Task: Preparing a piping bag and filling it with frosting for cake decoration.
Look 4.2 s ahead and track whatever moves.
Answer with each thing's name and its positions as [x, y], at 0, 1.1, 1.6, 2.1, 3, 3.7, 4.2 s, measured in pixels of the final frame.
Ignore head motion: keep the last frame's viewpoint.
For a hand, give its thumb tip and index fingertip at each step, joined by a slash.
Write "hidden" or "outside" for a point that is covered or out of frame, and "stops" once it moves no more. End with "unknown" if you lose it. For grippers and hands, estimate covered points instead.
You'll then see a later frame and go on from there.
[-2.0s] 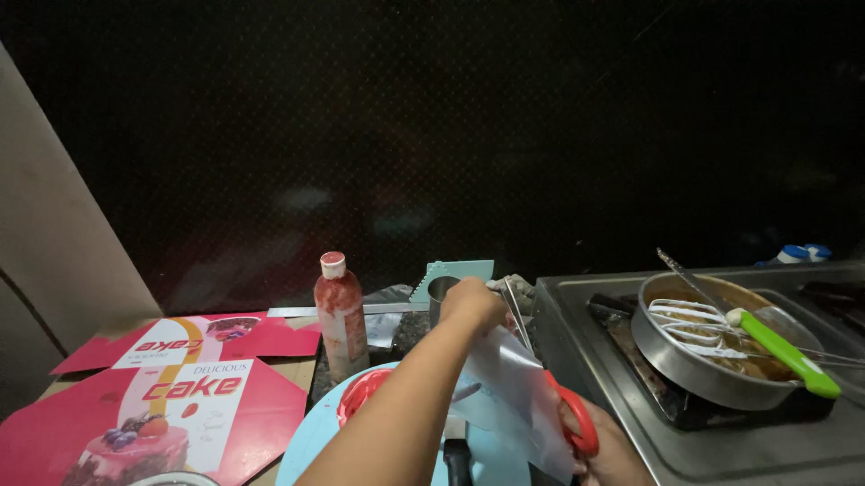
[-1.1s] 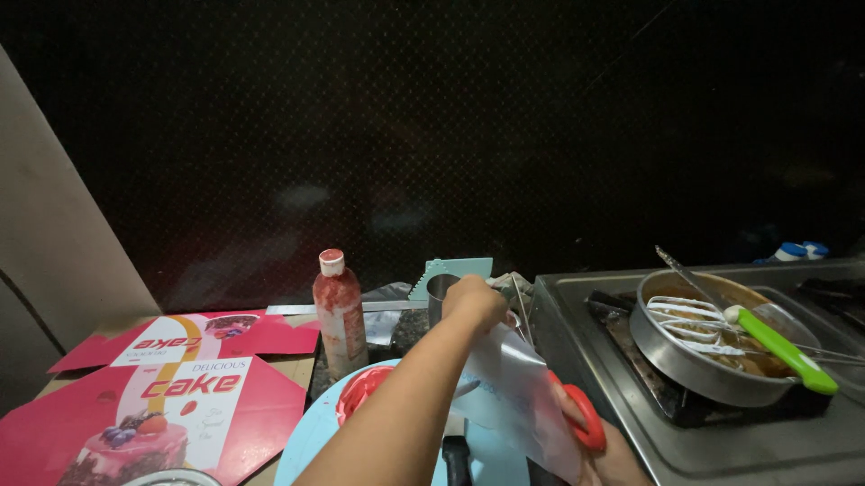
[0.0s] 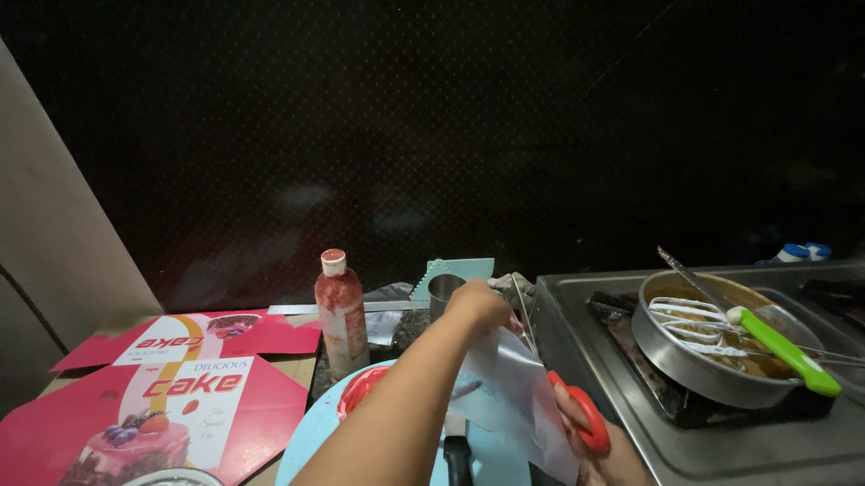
clear plastic piping bag: [514, 400] [506, 379] [520, 315] [526, 346] [480, 354] [485, 341] [448, 320]
red-handled scissors: [553, 377] [541, 379] [536, 388] hidden hidden [447, 454] [447, 454]
left hand: [518, 331]/[500, 324] [504, 307]/[488, 311] [474, 255]/[486, 264] [440, 283]/[447, 262] [414, 307]/[419, 288] [427, 329]/[420, 313] [376, 316]/[395, 322]
right hand: [566, 392]/[553, 400] [545, 399]/[541, 383] [535, 407]/[557, 380] [520, 400]/[518, 388] [551, 332]/[511, 346] [506, 319]/[495, 339] [521, 327]/[529, 305]

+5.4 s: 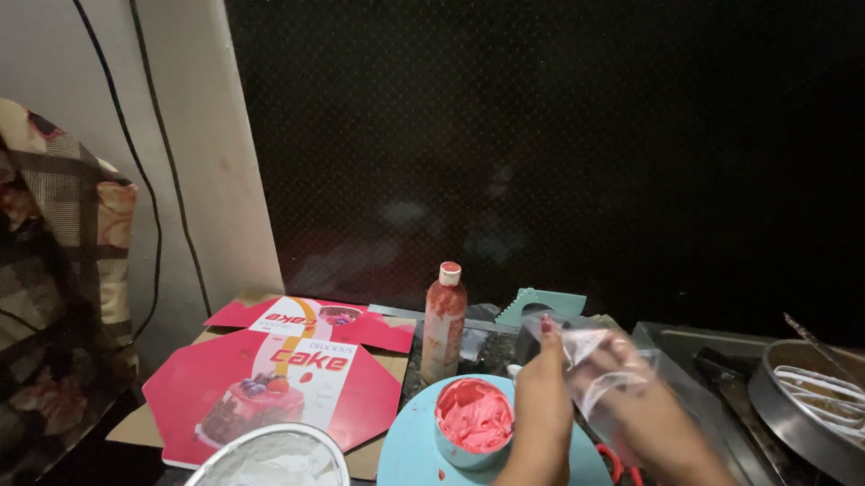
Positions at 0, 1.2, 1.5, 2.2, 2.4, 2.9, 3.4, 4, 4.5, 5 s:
clear plastic piping bag: [601, 367] [559, 360] [567, 378] [586, 414] [591, 414] [583, 428] [580, 440] [576, 435] [569, 418] [576, 426]
metal piping nozzle: hidden hidden hidden [577, 341] [588, 345] [593, 342] [581, 340] [558, 331] hidden hidden
left hand: [549, 336]/[583, 353] [525, 321]/[533, 329] [514, 329]/[528, 332] [574, 382]/[581, 388] [578, 380]/[579, 381] [560, 333]/[538, 365] [589, 352]/[596, 352] [566, 340]/[574, 351] [539, 305]/[549, 317] [563, 329]/[581, 339]
right hand: [592, 376]/[592, 344] [577, 412]/[555, 361] [659, 366]/[639, 377] [577, 347]/[554, 354] [580, 351]/[552, 356] [590, 364]/[568, 355] [586, 380]/[565, 371] [571, 378]/[555, 387] [552, 388]/[548, 402] [574, 377]/[569, 386]

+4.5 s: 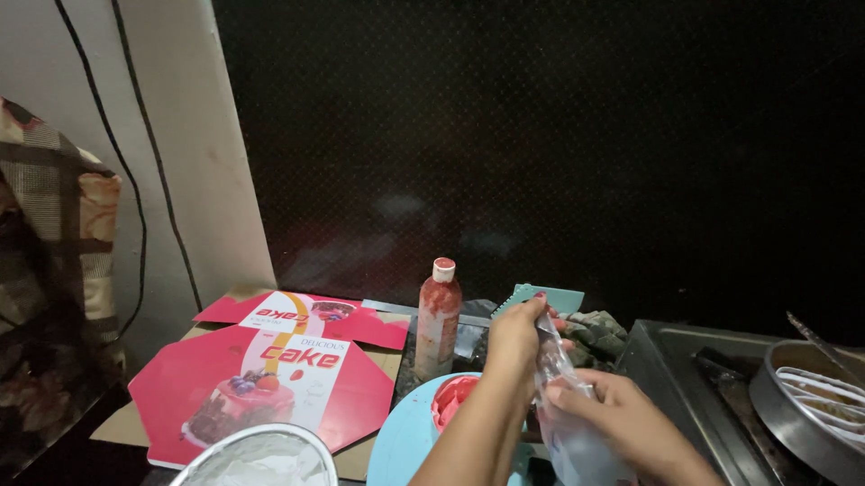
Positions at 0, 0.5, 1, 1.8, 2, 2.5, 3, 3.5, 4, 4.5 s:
clear plastic piping bag: [570, 412] [576, 419] [576, 414] [575, 426] [547, 435] [524, 434] [517, 427] [517, 419] [507, 420] [510, 419]
red-handled scissors: [628, 450] [628, 450] [628, 450] [628, 450] [615, 441] [616, 438] [609, 429] [633, 387] [620, 398] [622, 397]
left hand: [541, 298]/[551, 310] [565, 323]/[582, 333] [526, 295]/[544, 302] [573, 322]/[568, 326] [591, 372]/[579, 371] [584, 380]/[580, 380] [574, 366]/[560, 370] [566, 372]/[568, 356] [571, 347]/[563, 344] [569, 346]/[564, 343]
right hand: [553, 382]/[549, 395] [576, 371]/[570, 379] [575, 390]/[580, 405] [623, 366]/[595, 388] [622, 440]/[621, 427] [624, 447]/[626, 439] [603, 437]/[625, 433] [656, 389]/[618, 410] [653, 411]/[621, 436] [653, 412]/[628, 441]

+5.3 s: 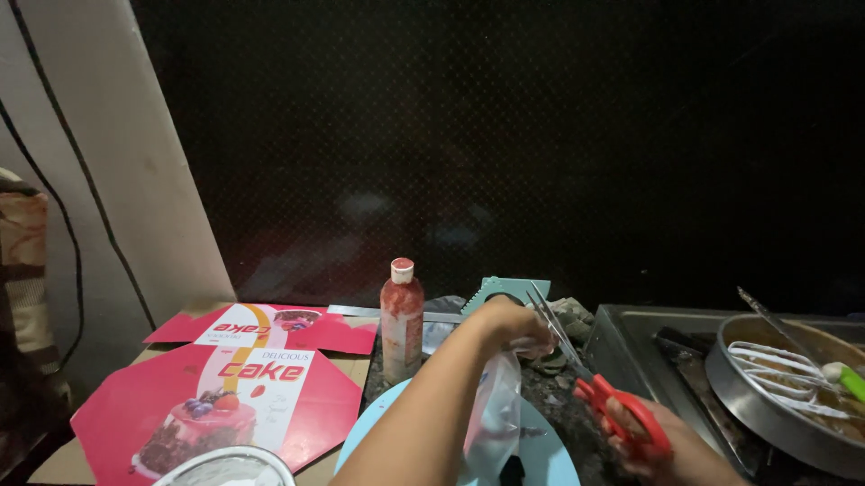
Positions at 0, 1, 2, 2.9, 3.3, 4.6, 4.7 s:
clear plastic piping bag: [495, 412] [553, 390] [548, 397] [479, 323] [468, 306] [436, 329] [433, 333]
red-handled scissors: [585, 375] hidden [459, 376] stops
metal piping nozzle: hidden hidden [543, 325] [455, 413] hidden hidden hidden
metal spoon: hidden hidden hidden [512, 410] [512, 410] [548, 400] [544, 397]
left hand: [549, 337]/[548, 337] [545, 323]/[532, 327] [513, 335]/[521, 327] [475, 386]/[485, 376] [452, 399]/[455, 368] [458, 417]/[450, 376] [464, 421]/[455, 384]

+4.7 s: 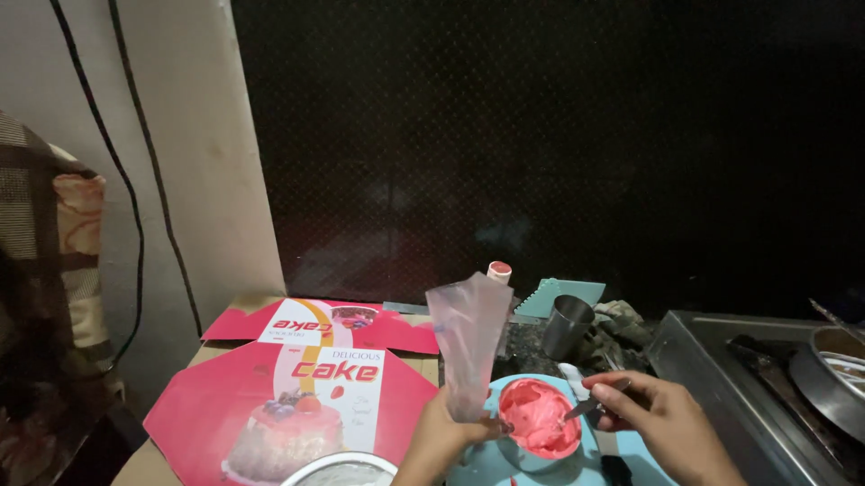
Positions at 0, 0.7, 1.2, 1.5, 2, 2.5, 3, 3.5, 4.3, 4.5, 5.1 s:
clear plastic piping bag: [468, 340] [431, 350] [443, 343] [489, 358] [466, 357] [514, 367] [522, 361] [562, 389] [478, 348] [495, 346] [517, 352]
metal piping nozzle: hidden [484, 460] hidden hidden hidden hidden hidden hidden [429, 438] hidden hidden
metal spoon: [581, 408] [586, 423] [589, 418] [587, 421] [619, 391] [690, 286] [609, 312] [571, 335] [561, 394] stops
left hand: [503, 430]/[488, 392] [498, 424]/[482, 399] [497, 433]/[483, 392] [512, 454]/[498, 396] [491, 440]/[469, 386] [477, 417]/[457, 384] [489, 424]/[473, 350] [555, 368]/[549, 385] [454, 331]/[462, 343] [469, 335]/[484, 344] [522, 414]/[528, 369]
right hand: [598, 383]/[592, 388] [616, 413]/[600, 413] [637, 410]/[613, 414] [634, 416]/[611, 418] [691, 398]/[665, 395] [783, 266]/[743, 272] [648, 283]/[622, 293] [569, 310]/[561, 324] [593, 358]/[586, 361] [584, 327]/[612, 303] [538, 296]/[541, 293]

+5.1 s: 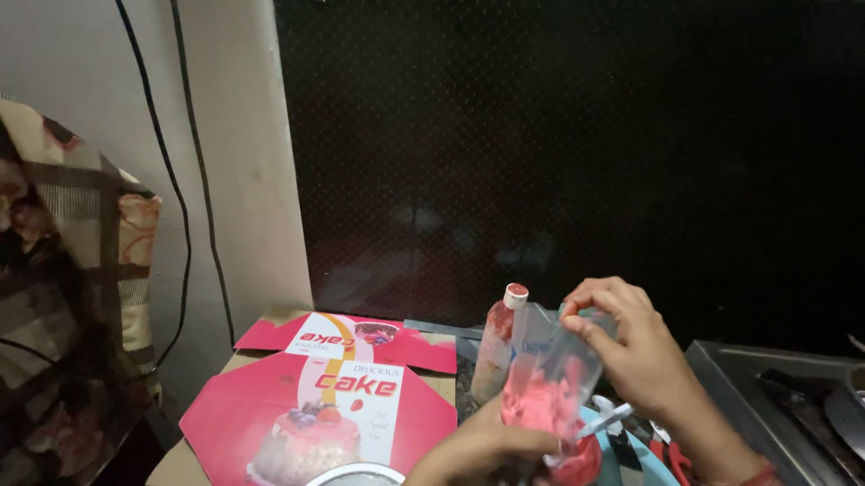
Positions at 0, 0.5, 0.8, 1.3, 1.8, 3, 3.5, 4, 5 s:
clear plastic piping bag: [547, 378] [562, 387] [569, 395] [569, 400] [480, 362] [486, 371] [475, 379] [479, 389] [544, 391]
metal spoon: [601, 423] [601, 423] [601, 423] [601, 423] [601, 423] [601, 423] [552, 431] [590, 438] [674, 319]
steel bowl of pink frosting: [573, 459] [573, 459] [573, 459] [573, 459] [573, 459] [573, 459] [573, 459] [547, 442] [569, 456]
left hand: [552, 443]/[558, 397] [547, 456]/[553, 401] [545, 471]/[556, 407] [542, 466]/[547, 412] [489, 429]/[478, 395] [505, 439]/[492, 383] [506, 430]/[499, 401] [520, 426]/[507, 398] [545, 446]/[499, 372]
right hand: [571, 322]/[574, 320] [572, 337]/[567, 315] [583, 344]/[580, 323] [594, 359]/[598, 350] [616, 341]/[605, 363] [623, 390]/[643, 380] [586, 397]/[570, 408] [630, 405]/[615, 422] [758, 278]/[723, 297]

